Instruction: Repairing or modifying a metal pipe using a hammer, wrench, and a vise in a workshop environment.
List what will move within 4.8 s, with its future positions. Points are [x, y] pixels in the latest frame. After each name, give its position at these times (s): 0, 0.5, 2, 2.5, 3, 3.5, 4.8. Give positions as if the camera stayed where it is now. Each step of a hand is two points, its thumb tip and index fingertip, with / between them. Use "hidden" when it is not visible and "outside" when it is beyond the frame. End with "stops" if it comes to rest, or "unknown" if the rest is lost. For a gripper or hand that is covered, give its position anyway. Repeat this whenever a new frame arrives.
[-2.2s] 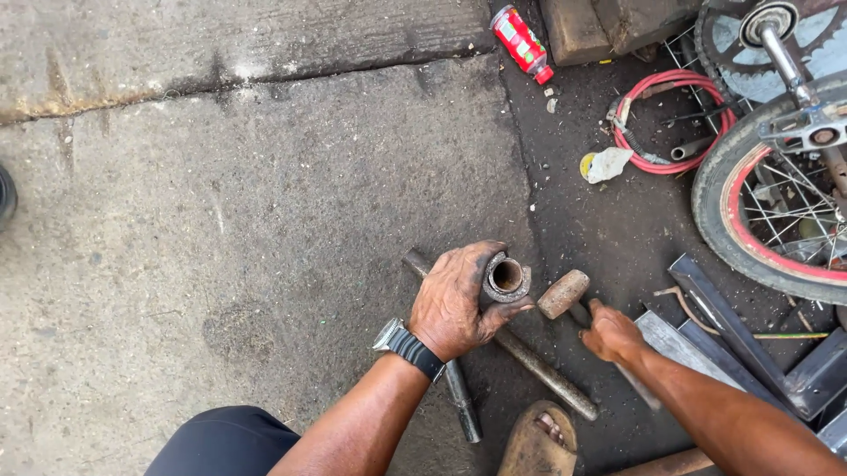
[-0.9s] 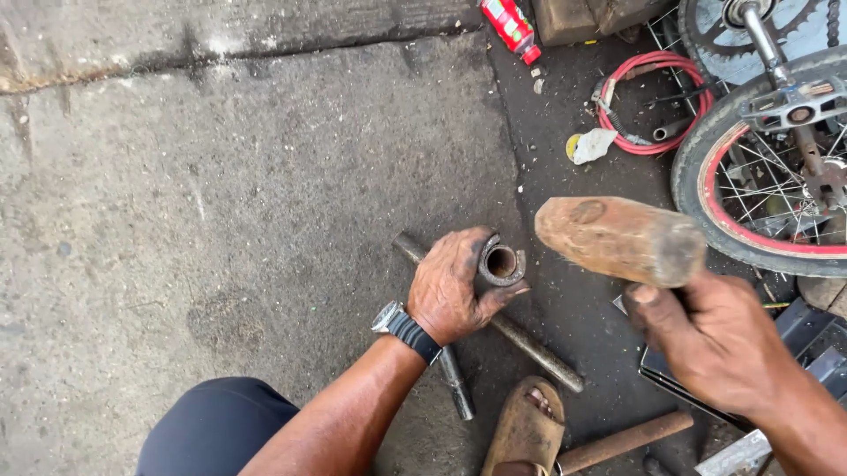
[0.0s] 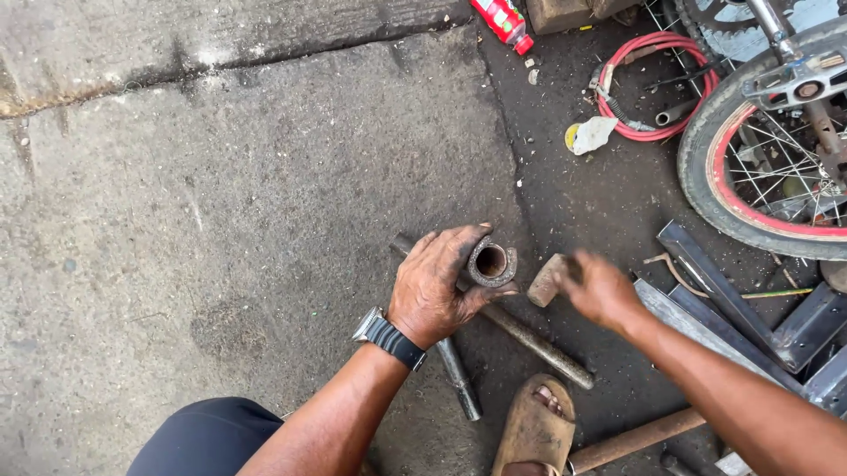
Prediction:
rusty small sledgehammer: [556, 282] [576, 304] stops
rusty metal pipe: [490, 263] [483, 257] hidden [329, 316] stops
C-shaped metal ring: [494, 271] [508, 252] [464, 232] [464, 232] [464, 232] [464, 232] [432, 230]
silver T-shaped pipe piece: [458, 379] [458, 379] [428, 357] [475, 272] [463, 260] [472, 271] [456, 293]
left hand: [510, 290]/[486, 225] [501, 278]/[484, 233] [374, 243]/[353, 233] [427, 284]/[418, 282] [462, 326]/[450, 296] [444, 236]/[443, 229] [439, 264]/[434, 235]
right hand: [557, 288]/[569, 270] [508, 272]/[514, 246] [421, 347]/[438, 339] [461, 271]/[486, 259] [453, 258]/[471, 255] [475, 262]/[481, 257] [453, 308]/[458, 283]

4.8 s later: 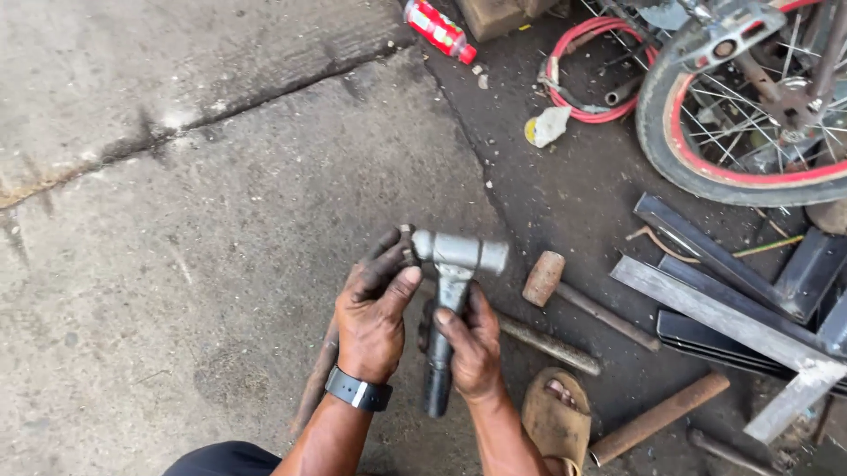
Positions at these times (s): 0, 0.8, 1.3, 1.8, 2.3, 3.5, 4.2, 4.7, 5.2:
C-shaped metal ring: [406, 243] [412, 273] [420, 285] [434, 280] [448, 277] hidden hidden hidden hidden
silver T-shaped pipe piece: [450, 301] [449, 326] [436, 353] [437, 350] [447, 346] [442, 308] [304, 272] [292, 302] [234, 279]
left hand: [417, 274]/[409, 248] [433, 325]/[407, 256] [444, 306]/[409, 259] [456, 299]/[422, 252] [470, 305]/[441, 249] [420, 266]/[408, 224] [220, 189]/[293, 189] [235, 216]/[310, 226] [134, 244]/[223, 216]
right hand: [440, 315]/[442, 289] [454, 337]/[436, 311] [453, 329]/[423, 367] [451, 321]/[423, 365] [462, 322]/[427, 361] [437, 311]/[435, 272] [312, 231]/[327, 197] [314, 201]/[308, 195] [223, 203]/[223, 204]

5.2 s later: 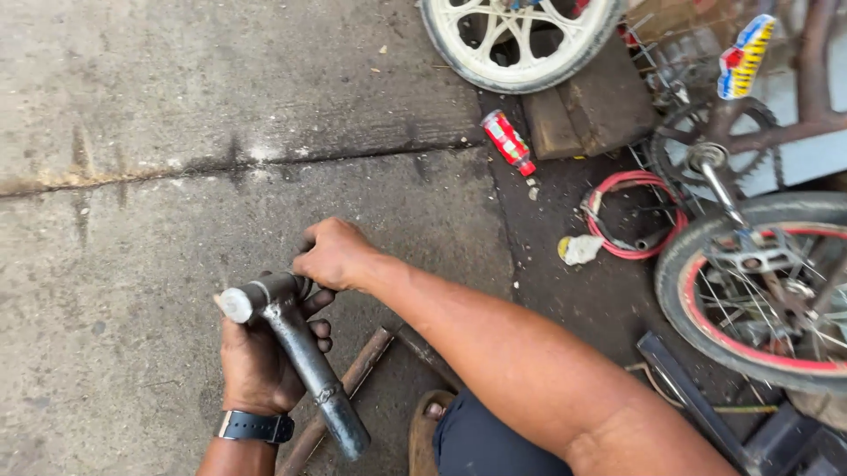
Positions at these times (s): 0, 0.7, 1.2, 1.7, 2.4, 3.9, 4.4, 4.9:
C-shaped metal ring: hidden [358, 175] [407, 183] [398, 194] [244, 163] [243, 154] [243, 154] [413, 318]
silver T-shaped pipe piece: [291, 341] [175, 209] [227, 184] [170, 192] [145, 202] [227, 183] [217, 175] [213, 165]
left hand: [220, 294]/[295, 278] [206, 174]/[207, 187] [238, 195]/[225, 194] [181, 199]/[171, 193] [145, 212]/[137, 207] [220, 204]/[219, 183] [209, 197]/[207, 175] [226, 185]/[215, 156]
right hand: [300, 269]/[297, 267] [364, 181]/[355, 174] [421, 193]/[419, 186] [403, 223]/[403, 211] [262, 193]/[259, 186] [525, 326]/[537, 318] unknown

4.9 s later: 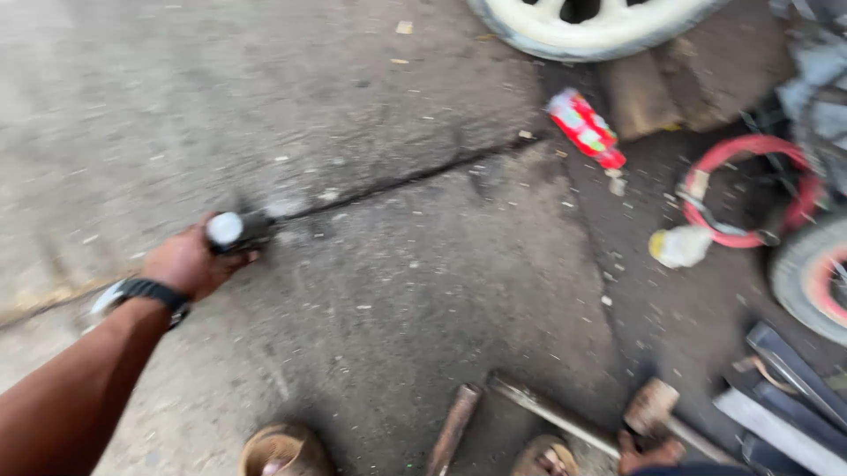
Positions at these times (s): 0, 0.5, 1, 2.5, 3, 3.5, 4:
C-shaped metal ring: [495, 361] [629, 437] [625, 441] outside hidden hidden hidden
silver T-shaped pipe piece: [228, 235] [216, 225] [209, 216] outside outside hidden hidden
left hand: [251, 258]/[224, 220] [264, 240]/[242, 208] [247, 240]/[228, 215] outside unknown

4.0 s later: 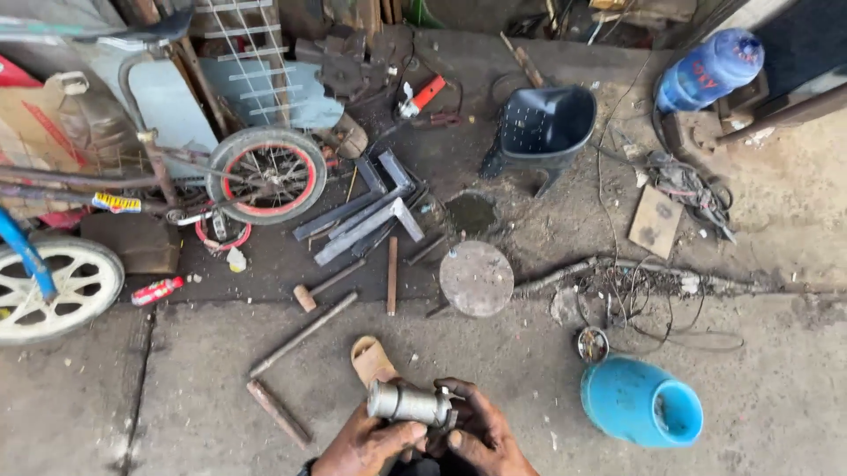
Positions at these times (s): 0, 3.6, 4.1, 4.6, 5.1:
silver T-shaped pipe piece: [404, 407] hidden hidden [410, 188] [374, 75]
bench vise handle: hidden hidden [417, 46] [421, 60] [412, 77]
right hand: [452, 433]/[435, 384] [410, 15]/[408, 33] [418, 66]/[412, 58] [420, 80]/[412, 70] [414, 96]/[412, 95]

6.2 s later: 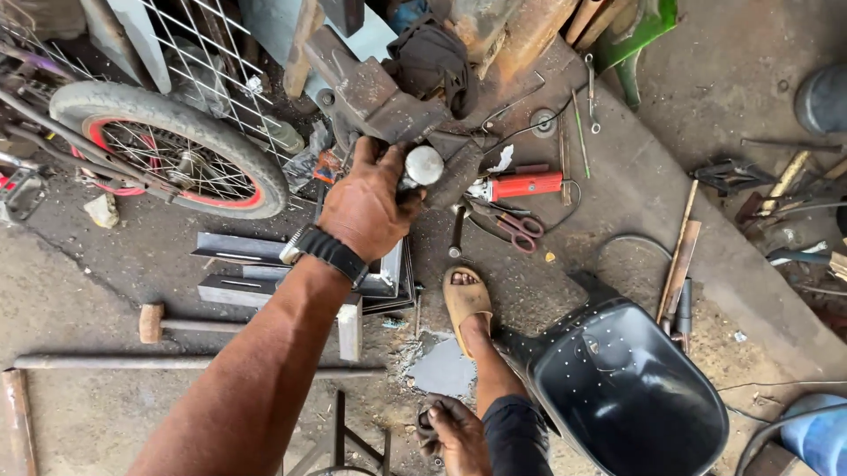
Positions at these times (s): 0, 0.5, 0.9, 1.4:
C-shaped metal ring: [429, 423] [502, 293] hidden hidden
silver T-shaped pipe piece: [413, 180] [411, 172] [418, 166] [427, 171]
bench vise handle: [458, 229] [458, 229] [471, 218] [479, 216]
left hand: [415, 193]/[408, 146] [425, 187]/[400, 148] [431, 184]/[410, 147] [427, 190]/[413, 146]
right hand: [432, 410]/[428, 397] [512, 291]/[512, 267] [498, 232]/[511, 184] [509, 235]/[513, 221]

